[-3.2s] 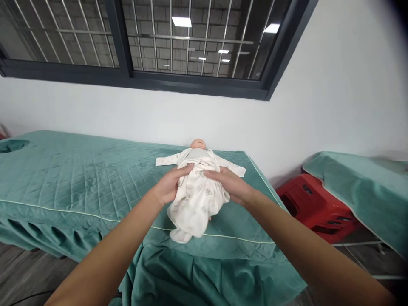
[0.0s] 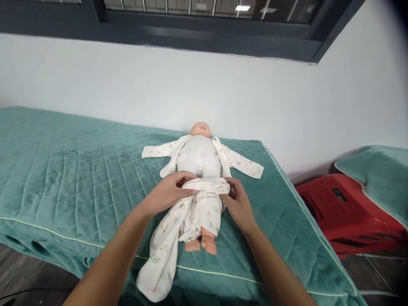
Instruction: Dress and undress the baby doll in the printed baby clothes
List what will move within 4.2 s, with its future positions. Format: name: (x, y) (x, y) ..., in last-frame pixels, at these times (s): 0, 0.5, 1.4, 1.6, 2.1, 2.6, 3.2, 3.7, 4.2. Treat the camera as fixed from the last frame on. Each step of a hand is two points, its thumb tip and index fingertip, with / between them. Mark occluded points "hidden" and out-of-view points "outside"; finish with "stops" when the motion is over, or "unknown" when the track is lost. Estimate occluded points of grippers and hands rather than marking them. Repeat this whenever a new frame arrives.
white printed baby pants: (189, 218) (188, 214) (190, 207) (190, 208) (189, 217) (193, 228) (203, 228) (201, 241) (196, 251)
left hand: (197, 190)/(200, 180) (186, 186)/(189, 182) (186, 181)/(188, 182) (192, 191)/(193, 187) (194, 182)/(197, 185) (195, 189)/(200, 189) (196, 197)/(200, 191) (193, 227)/(199, 223) (179, 262)/(180, 259)
right hand: (221, 192)/(221, 180) (191, 196)/(195, 192) (196, 175)/(199, 173) (192, 175)/(197, 175) (195, 189)/(189, 181) (195, 209)/(186, 198) (196, 209)/(186, 199) (189, 213)/(190, 209) (189, 228)/(195, 218)

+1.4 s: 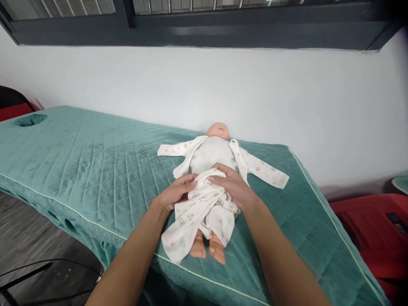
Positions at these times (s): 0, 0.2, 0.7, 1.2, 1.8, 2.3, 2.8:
white printed baby pants: (200, 211) (200, 213) (198, 222) (202, 234) (213, 236) (210, 250) (203, 259)
left hand: (198, 183)/(200, 184) (203, 195)/(205, 191) (206, 185)/(209, 189) (207, 194)/(213, 194) (208, 202)/(213, 196) (201, 234)/(208, 230) (185, 267)/(186, 264)
right hand: (209, 179)/(212, 176) (205, 178)/(210, 179) (207, 193)/(201, 184) (205, 215)/(197, 201) (206, 215)/(196, 203) (199, 217)/(200, 213) (197, 232)/(205, 223)

